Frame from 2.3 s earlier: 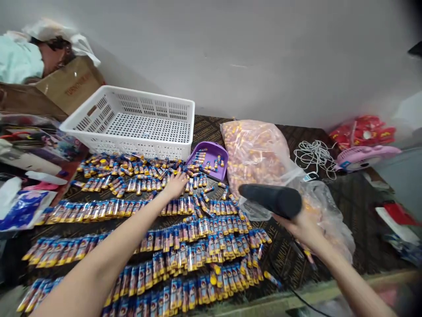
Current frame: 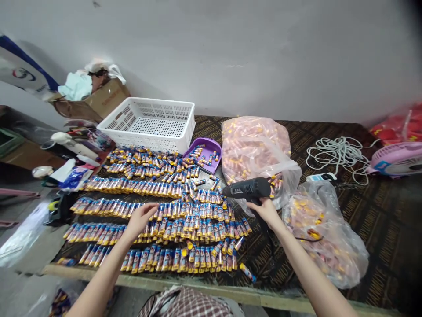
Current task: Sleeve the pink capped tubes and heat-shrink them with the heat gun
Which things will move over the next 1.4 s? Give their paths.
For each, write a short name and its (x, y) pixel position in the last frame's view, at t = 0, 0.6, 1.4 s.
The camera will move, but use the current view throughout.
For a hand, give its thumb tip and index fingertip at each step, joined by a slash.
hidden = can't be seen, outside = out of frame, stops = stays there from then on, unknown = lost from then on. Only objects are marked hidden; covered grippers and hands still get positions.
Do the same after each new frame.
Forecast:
black heat gun: (251, 189) (225, 192) (194, 183)
left hand: (159, 208)/(160, 207) (119, 270)/(122, 264) (93, 268)/(102, 263)
right hand: (248, 203)/(248, 199) (224, 206)/(225, 200) (191, 197)/(195, 191)

